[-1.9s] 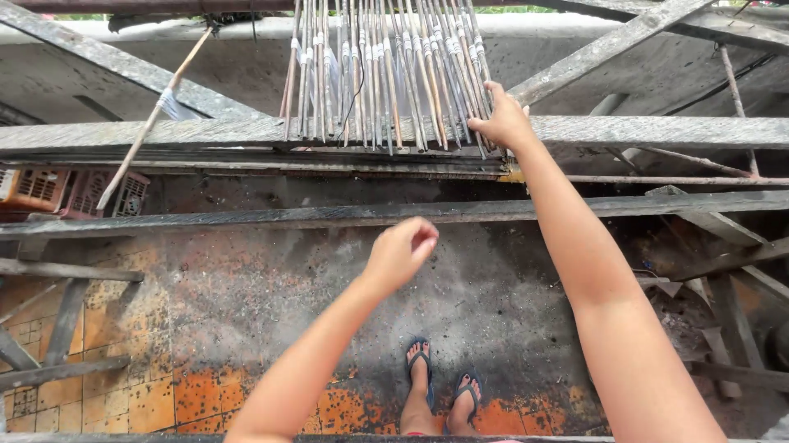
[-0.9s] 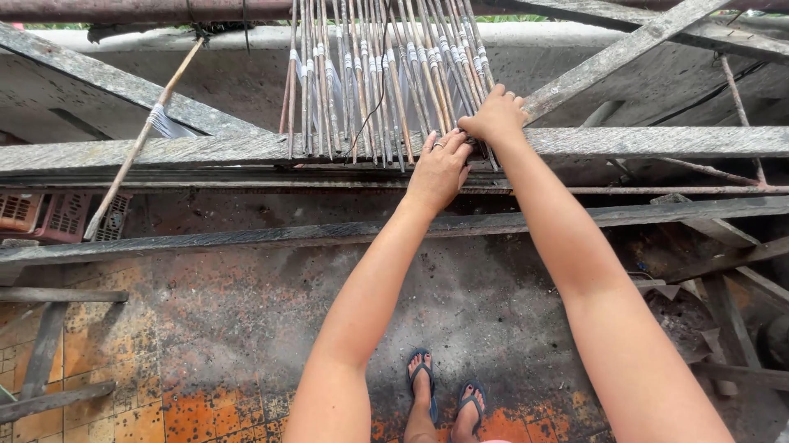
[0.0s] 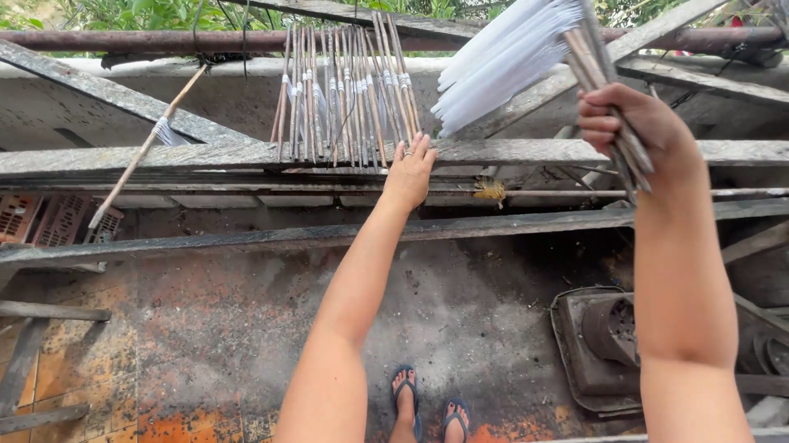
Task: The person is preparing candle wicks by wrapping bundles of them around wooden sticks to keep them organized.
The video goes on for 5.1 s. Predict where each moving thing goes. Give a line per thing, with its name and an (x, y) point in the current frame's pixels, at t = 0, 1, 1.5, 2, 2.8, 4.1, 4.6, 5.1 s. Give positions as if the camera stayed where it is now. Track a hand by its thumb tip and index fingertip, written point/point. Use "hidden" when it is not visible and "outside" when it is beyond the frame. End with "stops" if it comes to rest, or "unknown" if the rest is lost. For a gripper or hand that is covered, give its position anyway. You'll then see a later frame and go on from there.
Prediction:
bundle of sticks with white candles: (586, 55) hidden hidden outside hidden hidden hidden hidden
left hand: (421, 176)/(437, 152) outside outside outside outside unknown
right hand: (587, 97)/(581, 90) outside outside outside outside unknown

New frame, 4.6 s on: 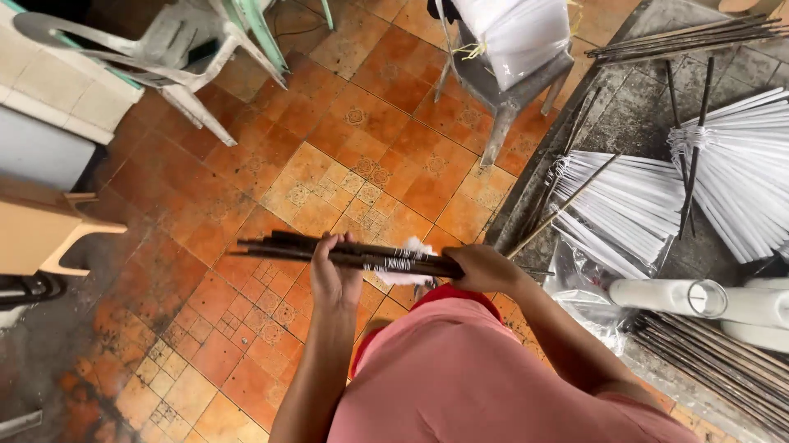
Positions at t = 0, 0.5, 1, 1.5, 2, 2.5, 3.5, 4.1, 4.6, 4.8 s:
bundle of sticks with white candles: (392, 260) (398, 135) (474, 100) (567, 80) (629, 40) (629, 29) (681, 133) (543, 178) stops
light wooden stick with a few candles: (563, 206) (563, 206) (563, 206) (563, 206) (554, 215) (534, 240) hidden hidden (572, 279) (618, 280)
left hand: (335, 234)/(328, 236) (363, 100)/(395, 47) (468, 35)/(482, 22) outside outside outside (746, 32)/(779, 15) (572, 129)/(587, 126) (578, 115)/(602, 124) (606, 98)/(624, 102)
right hand: (458, 283)/(445, 268) (423, 139)/(429, 134) (502, 90)/(517, 80) (606, 54)/(635, 37) (576, 204)/(571, 208) (549, 216)/(556, 219) unknown

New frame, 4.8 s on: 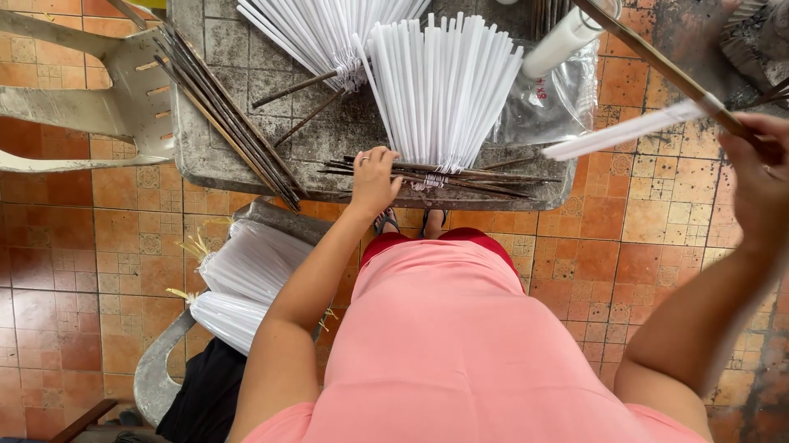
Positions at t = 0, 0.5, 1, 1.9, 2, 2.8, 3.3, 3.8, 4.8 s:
light wooden stick with a few candles: (697, 96) (548, 131) (548, 166) (659, 68) (663, 76) (624, 10) (618, 9) (615, 8) (638, 100)
left hand: (402, 177)/(399, 157) (410, 178)/(407, 163) (432, 184)/(431, 161) (539, 104)/(534, 101) (559, 106)/(549, 97) (549, 29)/(537, 8) (559, 13)/outside (531, 25)/(534, 1) (598, 71)/(602, 57)
right hand: (724, 133)/(736, 116) (593, 144)/(589, 134) (573, 170)/(565, 158) (686, 101)/(772, 83) (620, 99)/(641, 61) (574, 74)/(588, 59) (574, 77)/(584, 63) (568, 68)/(577, 58) (622, 105)/(615, 53)

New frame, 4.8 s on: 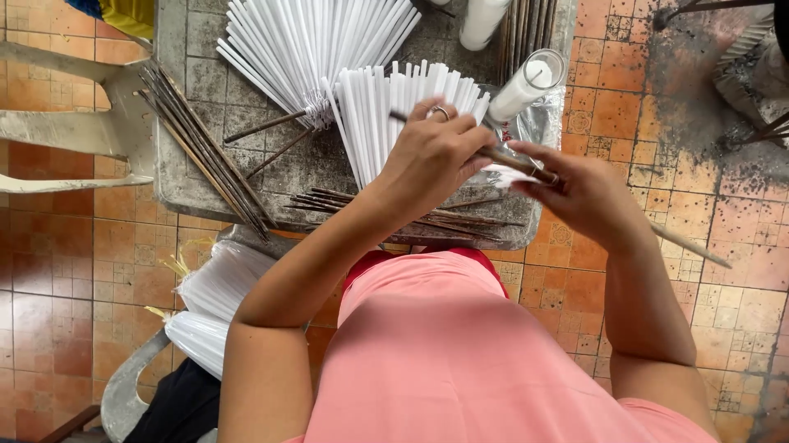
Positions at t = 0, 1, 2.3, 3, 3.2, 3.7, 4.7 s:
light wooden stick with a few candles: (549, 180) outside hidden outside outside outside (570, 83)
left hand: (490, 163)/(489, 153) (456, 117)/(454, 107) outside outside outside outside (454, 195)/(462, 192)
right hand: (520, 192)/(514, 143) outside unknown

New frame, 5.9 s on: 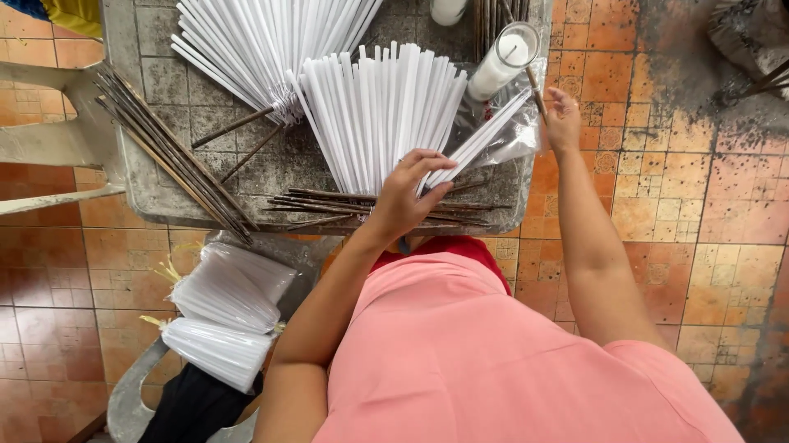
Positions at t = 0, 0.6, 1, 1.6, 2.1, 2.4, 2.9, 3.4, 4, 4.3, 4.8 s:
light wooden stick with a few candles: (533, 84) (523, 110) stops
dark wooden stick with white candles: hidden hidden (363, 215) (368, 132) (265, 189) (236, 200) (22, 269) (200, 203) (188, 179) (194, 179) (277, 173)
dark wooden stick with white candles: hidden hidden hidden hidden hidden (397, 211) (397, 104) (380, 102) (345, 98) (332, 124) (365, 161)
left hand: (448, 188)/(453, 166) outside/(345, 429) (301, 219)/(295, 199) (334, 148)/(322, 118) (240, 206)/(236, 182) (213, 216)/(198, 192) outside (138, 241)/(122, 232) (119, 218)/(101, 216) (144, 209)/(122, 204) (226, 191)/(202, 188)
right hand: (551, 116)/(547, 93) (402, 213)/(411, 197) (400, 214)/(406, 208) (391, 137)/(394, 135) (386, 198)/(396, 193) (409, 217)/(416, 207) (420, 134)/(421, 129) unknown

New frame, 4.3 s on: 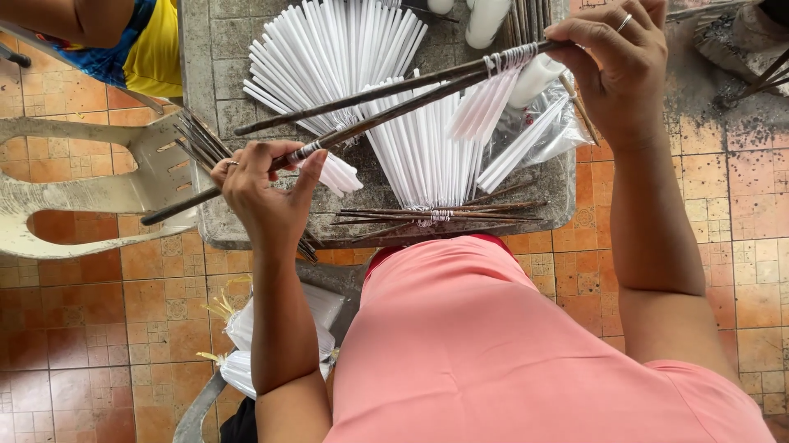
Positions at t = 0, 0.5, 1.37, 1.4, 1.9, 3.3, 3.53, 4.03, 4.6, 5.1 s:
dark wooden stick with white candles: (364, 126) (406, 134) (404, 125) (407, 125) (395, 104) (152, 278) (208, 241) (362, 178) (389, 167) (344, 155)
dark wooden stick with white candles: (481, 66) (498, 103) (476, 95) (473, 96) (439, 118) (244, 197) hidden hidden hidden hidden
dark wooden stick with white candles: hidden hidden hidden hidden hidden hidden hidden (437, 212) (440, 213) (454, 90)
left hand: (325, 153)/(302, 154) (364, 153)/(341, 154) (361, 147)/(338, 158) (360, 148)/(337, 160) (366, 143)/(351, 153) (125, 346)/(120, 353) (158, 315)/(146, 321) (306, 214)/(291, 210) (358, 186)/(344, 186) (306, 190)/(291, 182)
right hand: (542, 40)/(549, 37) (508, 112)/(500, 83) (574, 109)/(569, 87) (575, 110)/(570, 90) (526, 121)/(518, 105) (274, 235)/(267, 218) (328, 216)/(318, 206) (455, 225)/(460, 210) (447, 227)/(454, 213) (475, 120)/(480, 115)

